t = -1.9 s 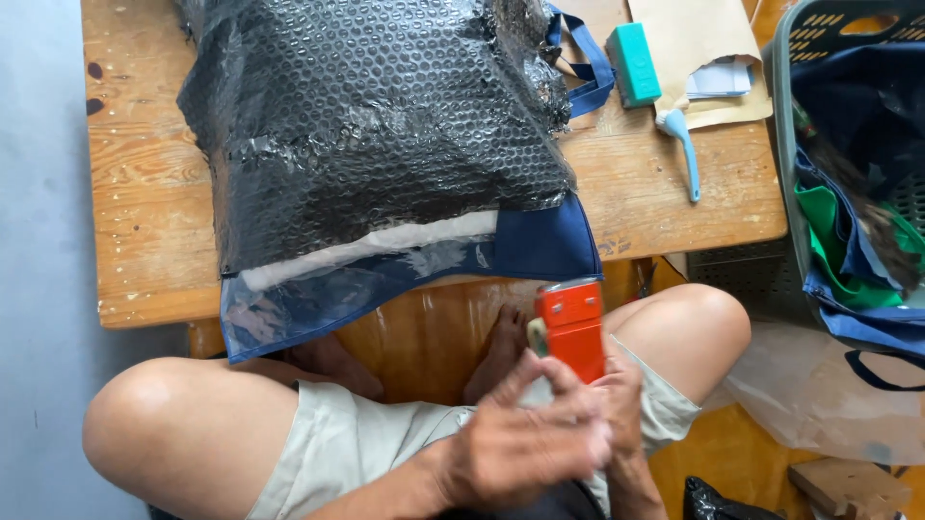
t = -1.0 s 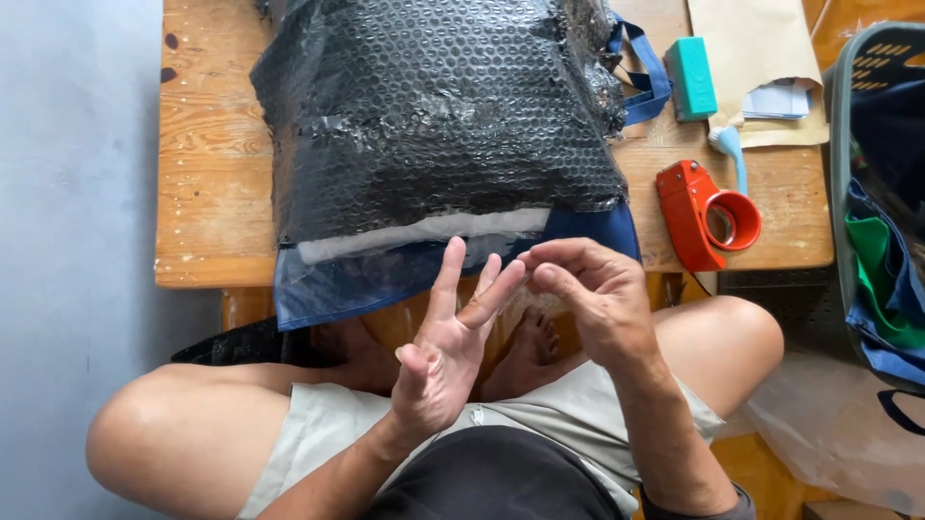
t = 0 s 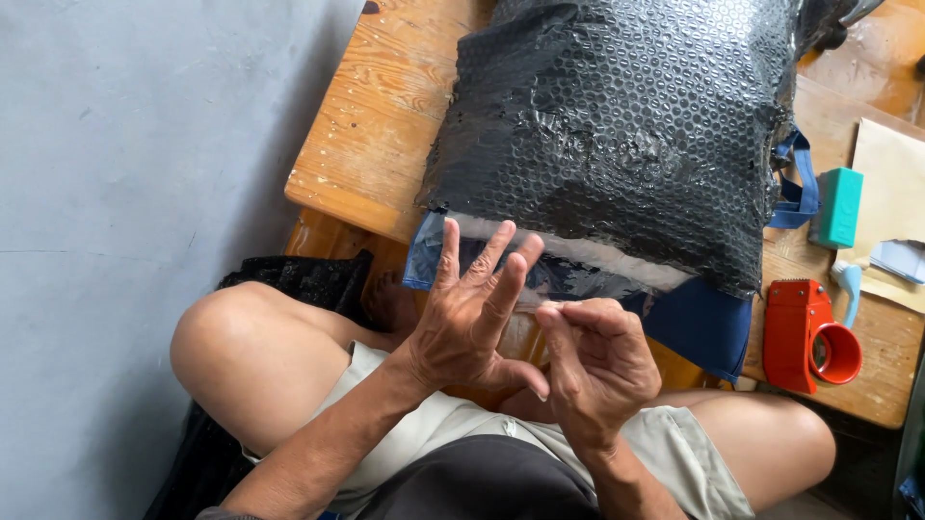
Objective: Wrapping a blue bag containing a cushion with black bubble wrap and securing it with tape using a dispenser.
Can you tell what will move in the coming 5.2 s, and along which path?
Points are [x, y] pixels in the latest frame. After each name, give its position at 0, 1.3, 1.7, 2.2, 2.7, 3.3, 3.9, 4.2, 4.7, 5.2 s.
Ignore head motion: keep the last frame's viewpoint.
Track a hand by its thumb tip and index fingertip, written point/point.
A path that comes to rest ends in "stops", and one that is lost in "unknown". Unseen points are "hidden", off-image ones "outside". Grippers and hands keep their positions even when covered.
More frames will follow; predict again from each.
black bubble wrap: [614, 137] [625, 105] [622, 101] [620, 103] [618, 101] [621, 105] [620, 112] [620, 114] [621, 119] [618, 124]
piece of clear tape: [536, 292] [444, 201] [439, 203] [437, 210] [437, 213] [436, 217] [439, 220] [437, 222] hidden hidden
left hand: [541, 391]/[510, 259] [441, 193]/[418, 176] [442, 193]/[430, 176] [439, 196]/[425, 184] [437, 194]/[423, 185] [435, 195]/[425, 183] [440, 192]/[425, 180] [440, 192]/[424, 180] [440, 189]/[431, 180] [429, 184]/[402, 165]
right hand: [547, 313]/[572, 314] [449, 198]/[466, 158] [443, 201]/[457, 162] [441, 205]/[461, 166] [443, 208]/[447, 182] [474, 235]/[445, 209] [480, 247]/[446, 208] [451, 248]/[447, 213] [393, 292]/[429, 230] [422, 342]/[429, 276]

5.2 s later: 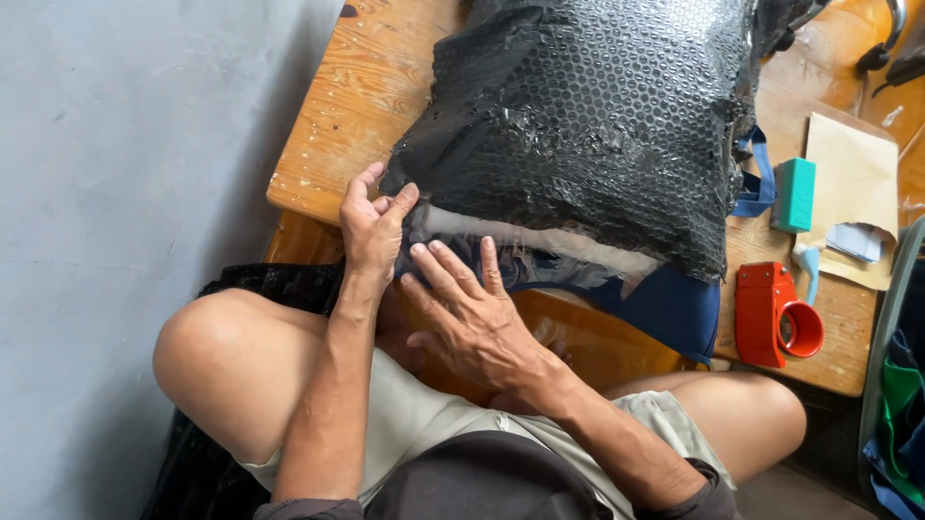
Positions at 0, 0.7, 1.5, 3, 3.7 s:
black bubble wrap: [585, 123] [619, 122] [629, 91] [582, 116] [574, 116]
blue bag containing a cushion: [556, 264] [585, 270] [555, 266] [562, 289] hidden
left hand: [408, 186]/[380, 168] [483, 213]/[453, 151] [467, 170]/[456, 149] outside outside
right hand: [405, 338]/[410, 273] [545, 289]/[560, 249] [675, 230]/[699, 210] outside/[773, 10] outside

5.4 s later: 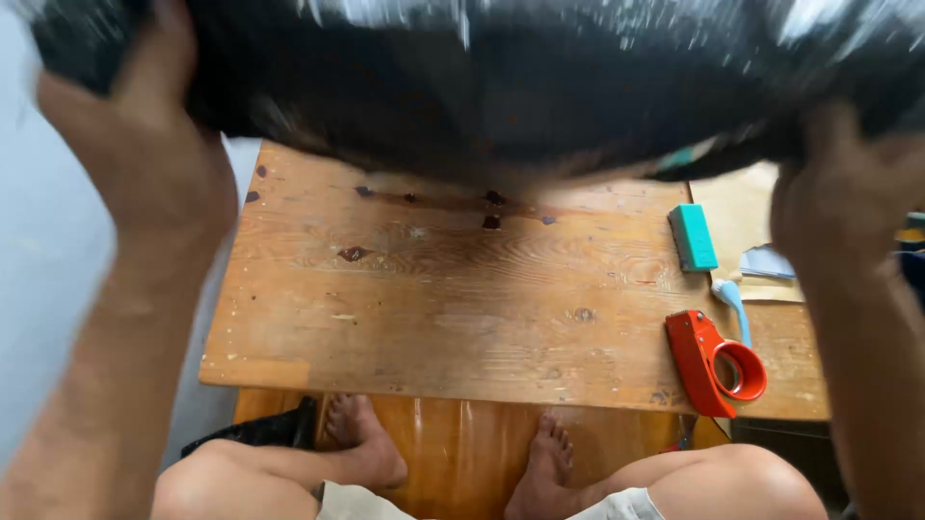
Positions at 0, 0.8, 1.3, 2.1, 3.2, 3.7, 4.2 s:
black bubble wrap: [477, 79] [476, 306] [472, 303] [477, 293] [486, 262] [472, 161] [451, 160]
blue bag containing a cushion: hidden [667, 306] [665, 296] hidden [652, 253] hidden hidden
right hand: [808, 129]/[844, 78] [721, 431]/[653, 412] [694, 281]/[676, 279] [669, 129]/[669, 131] [596, 121]/[613, 123] outside [763, 210]/[822, 188]

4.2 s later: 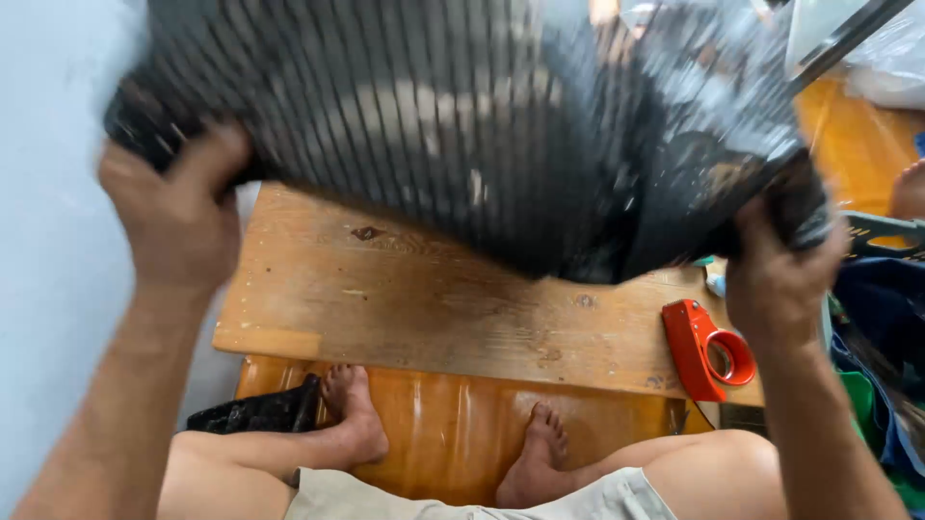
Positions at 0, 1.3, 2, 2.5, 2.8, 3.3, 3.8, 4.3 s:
black bubble wrap: [470, 130] [464, 240] [479, 229] [475, 235] [472, 239] [488, 262] [486, 302] [467, 291]
blue bag containing a cushion: hidden [638, 246] [648, 228] stops
left hand: [239, 135]/[210, 118] [279, 325]/[273, 323] [280, 293]/[274, 276] [272, 296]/[263, 281] [403, 276]/[374, 213] [454, 326]/[444, 306] [420, 515]/outside outside
right hand: [754, 196]/[808, 177] [657, 319]/[662, 305] [663, 281]/[664, 263] [670, 268]/[663, 259] [656, 267]/[648, 266] [713, 320]/[700, 324] [750, 463]/[726, 499] [537, 465]/[472, 430]

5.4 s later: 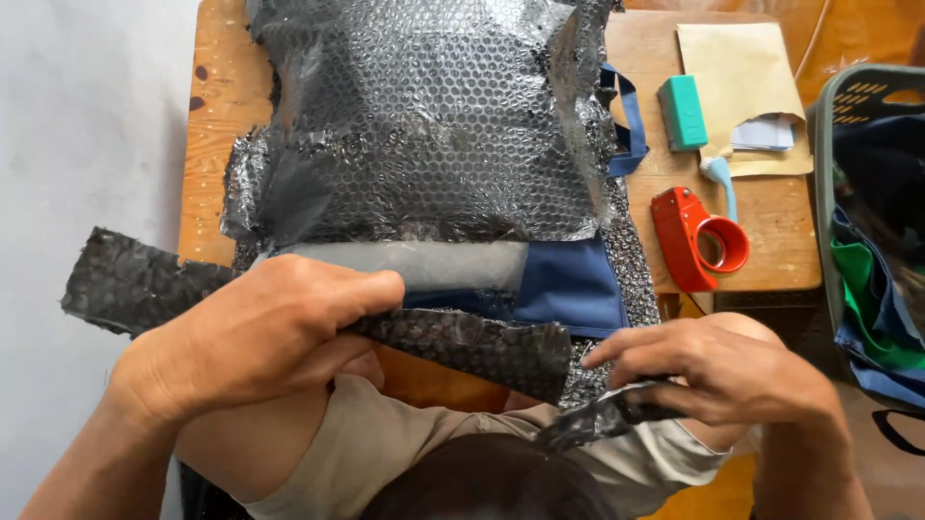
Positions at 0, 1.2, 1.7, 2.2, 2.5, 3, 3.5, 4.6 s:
black bubble wrap: [426, 159] [448, 146] [439, 151] [430, 148] [433, 147] [402, 154] [411, 151] [416, 128]
left hand: [351, 345]/[342, 323] [383, 154]/[377, 142] [383, 156]/[377, 149] [413, 152]/[392, 152] [417, 149]/[394, 143] [227, 203]/[214, 222] [202, 162]/[237, 166] [455, 220]/[450, 149]
right hand: [630, 402]/[606, 389] [654, 150]/[644, 163] [672, 297]/[669, 307] [698, 264]/[735, 260] [431, 262]/[427, 195] [408, 258]/[410, 182] [410, 261]/[408, 187] [412, 251]/[424, 177]

